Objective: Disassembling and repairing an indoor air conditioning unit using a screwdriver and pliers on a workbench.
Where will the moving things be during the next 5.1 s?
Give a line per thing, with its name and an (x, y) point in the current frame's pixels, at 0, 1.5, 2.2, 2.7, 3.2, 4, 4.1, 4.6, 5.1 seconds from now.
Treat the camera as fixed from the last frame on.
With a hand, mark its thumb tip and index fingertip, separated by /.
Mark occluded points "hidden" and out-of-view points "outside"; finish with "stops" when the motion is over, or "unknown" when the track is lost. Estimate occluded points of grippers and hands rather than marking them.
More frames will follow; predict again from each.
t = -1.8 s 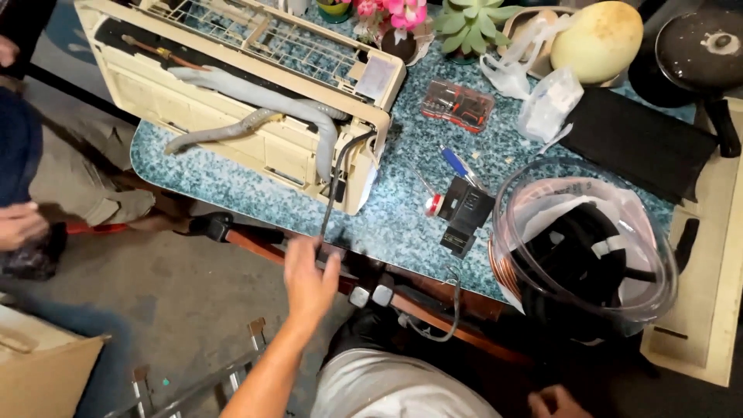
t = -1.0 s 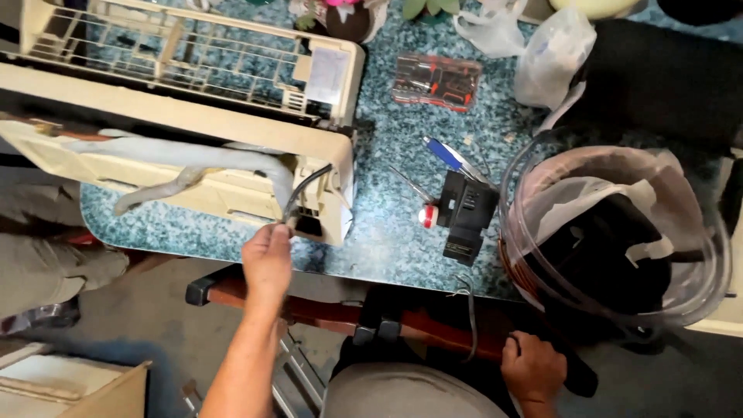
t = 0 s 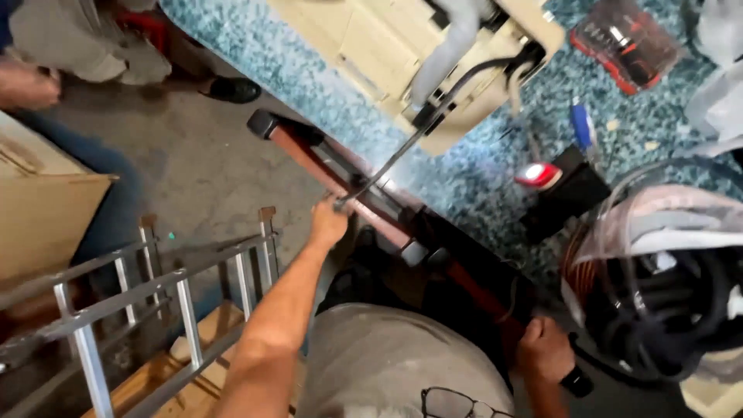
dark grey power cable: (348, 200) (202, 254) (272, 250) (167, 296) (153, 292) (180, 264) (181, 260) (170, 268) (208, 252)
left hand: (349, 207)/(349, 200) (206, 170)/(168, 189) (274, 156)/(268, 147) (274, 314)/(281, 275) (222, 286)/(246, 278) (237, 298)/(251, 291) (232, 294)/(242, 291) (232, 302)/(243, 307) (256, 318)/(245, 314)
right hand: (540, 321)/(538, 332) (460, 259)/(460, 268) outside/(448, 341) outside/(303, 331) outside/(254, 340) (276, 312)/(272, 283) (277, 305)/(276, 277) (253, 298)/(237, 277) (258, 310)/(267, 304)

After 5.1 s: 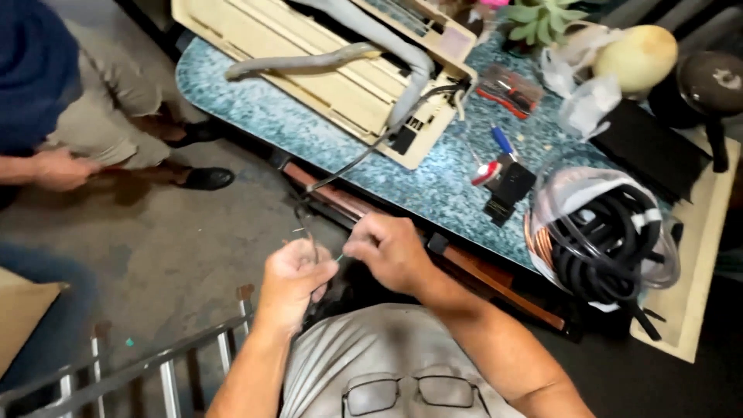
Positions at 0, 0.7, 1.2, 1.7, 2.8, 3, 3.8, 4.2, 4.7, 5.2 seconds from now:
dark grey power cable: (302, 203) (352, 176) (332, 173) (303, 180) (287, 216) (286, 219) (283, 222) (273, 228) (311, 217) (327, 206)
left hand: (335, 263)/(324, 264) (343, 284)/(320, 287) (333, 308)/(327, 311) (302, 282)/(268, 286) (320, 309)/(319, 309) (324, 317)/(319, 317) (311, 346)/(302, 365) (301, 320)/(286, 334) (326, 355)/(305, 376) (325, 310)/(304, 325)
right hand: (342, 245)/(348, 241) (364, 282)/(358, 278) (357, 297)/(362, 302) (385, 268)/(388, 270) (333, 282)/(328, 252) (319, 283)/(315, 286) (309, 318)/(304, 305) (324, 294)/(330, 309) (320, 327)/(319, 317) (341, 296)/(353, 301)

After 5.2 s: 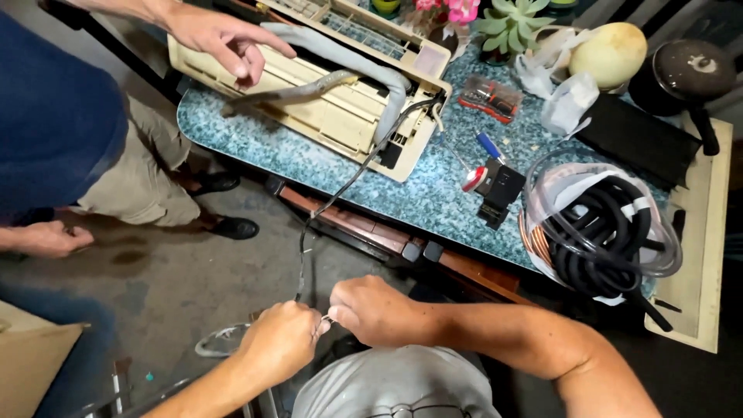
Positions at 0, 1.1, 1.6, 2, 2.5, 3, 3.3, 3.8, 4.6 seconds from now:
dark grey power cable: (306, 226) (351, 197) (425, 116) (449, 70) (387, 104) (348, 162) (360, 162) (360, 162) hidden
left hand: (321, 326)/(303, 343) (350, 258)/(337, 291) (392, 184)/(374, 192) (382, 109)/(364, 123) (346, 123)/(338, 131) (321, 165)/(315, 147) (292, 155)/(291, 120) (385, 115)/(378, 102) (417, 113)/(424, 107)
right hand: (333, 311)/(346, 315) (418, 272)/(423, 281) (477, 213)/(483, 224) (475, 195)/(482, 203) (428, 161)/(437, 167) (437, 161)/(434, 162) (448, 161)/(447, 163) (479, 172)/(475, 175) (462, 169)/(463, 172)

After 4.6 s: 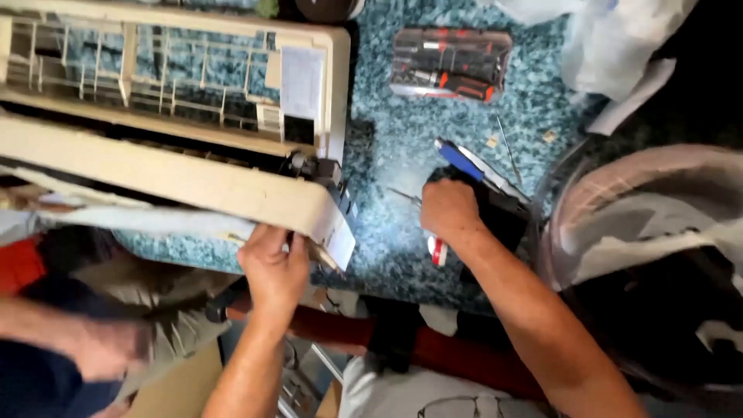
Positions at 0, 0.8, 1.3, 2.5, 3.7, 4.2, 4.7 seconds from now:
beige air conditioner unit body: (168, 186) (183, 189) (185, 191) (191, 197) (186, 195) (216, 197) (223, 192)
thin clear-handled screwdriver: (418, 200) (387, 181) (385, 175) (391, 173) (391, 173) (381, 179) (380, 178)
left hand: (295, 233)/(300, 223) (315, 227)/(314, 227) (318, 226)/(316, 225) (316, 231)/(306, 247) (315, 239)/(308, 233) (318, 227)/(298, 252) (324, 226)/(315, 220)
right hand: (428, 210)/(433, 209) (399, 192)/(389, 181) (396, 187)/(388, 178) (383, 186)/(399, 199) (384, 179)/(404, 203) (374, 199)/(397, 200) (376, 199)/(386, 185)

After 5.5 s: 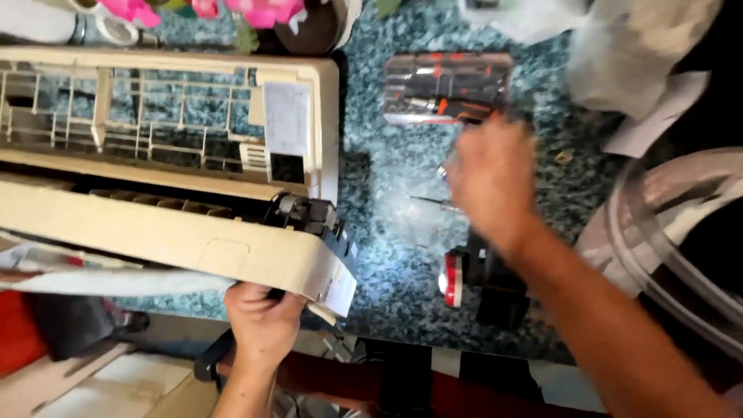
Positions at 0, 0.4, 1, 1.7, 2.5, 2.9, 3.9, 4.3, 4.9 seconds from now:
beige air conditioner unit body: (174, 238) (186, 240) (187, 237) (192, 233) stops
orange and black ratchet screwdriver: (455, 108) (459, 103) (387, 240) (383, 227) (383, 227) (381, 232) (384, 232) (386, 232) (387, 224)
left hand: (305, 280)/(300, 288) (306, 282)/(295, 302) (309, 281)/(303, 290) (314, 276)/(304, 293) (318, 282)/(313, 304) (318, 284)/(306, 312) (317, 284)/(304, 311) (319, 282)/(304, 310) (317, 284)/(300, 315)
right hand: (447, 162)/(468, 174) (467, 122)/(484, 111) (405, 244)/(389, 250) (385, 220)/(416, 237) (379, 227)/(381, 243) (381, 244)/(389, 231) (383, 249)/(380, 204) (389, 255)/(382, 210) (402, 231)/(390, 210)

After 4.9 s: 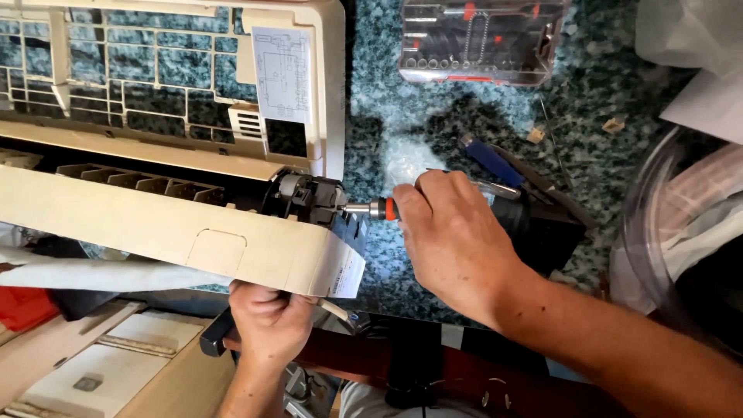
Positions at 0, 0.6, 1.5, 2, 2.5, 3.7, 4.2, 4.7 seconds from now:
beige air conditioner unit body: (174, 226) (183, 226) (184, 226) (183, 227) (178, 224) (168, 224) (167, 221) (122, 230)
orange and black ratchet screwdriver: (396, 209) (405, 222) (392, 216) (393, 223) (394, 227) (395, 224) (396, 226) (353, 281)
left hand: (318, 277)/(299, 310) (314, 275)/(295, 314) (318, 277)/(305, 307) (316, 277)/(315, 298) (300, 287)/(297, 292) (326, 283)/(307, 308) (333, 282)/(280, 330) (320, 297)/(296, 298)
right hand: (413, 217)/(400, 193) (411, 242)/(412, 211) (380, 231)/(407, 218) (384, 238)/(390, 206) (394, 228)/(396, 214) (392, 238)/(397, 210) (393, 244)/(400, 216) (295, 316)/(334, 258)

